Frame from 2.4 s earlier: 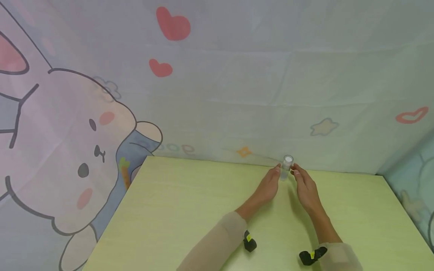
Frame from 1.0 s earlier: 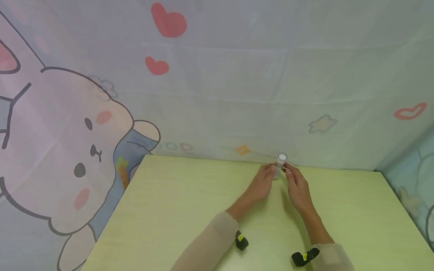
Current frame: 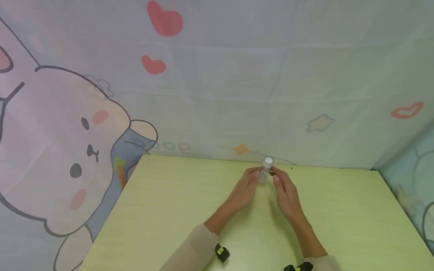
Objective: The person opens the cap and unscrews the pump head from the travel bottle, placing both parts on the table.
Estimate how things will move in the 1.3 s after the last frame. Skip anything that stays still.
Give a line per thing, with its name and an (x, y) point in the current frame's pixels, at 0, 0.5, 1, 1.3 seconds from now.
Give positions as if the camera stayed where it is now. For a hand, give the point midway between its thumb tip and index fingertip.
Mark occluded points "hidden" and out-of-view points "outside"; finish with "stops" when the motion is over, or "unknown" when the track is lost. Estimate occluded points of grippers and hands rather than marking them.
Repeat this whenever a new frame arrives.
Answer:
small clear travel bottle with white pump head: (266, 170) (259, 174) (256, 179) (256, 180)
clear plastic bottle cap: (269, 162) (261, 166) (258, 170) (258, 171)
left hand: (257, 167) (251, 172) (248, 175) (247, 176)
right hand: (268, 169) (262, 173) (259, 177) (259, 178)

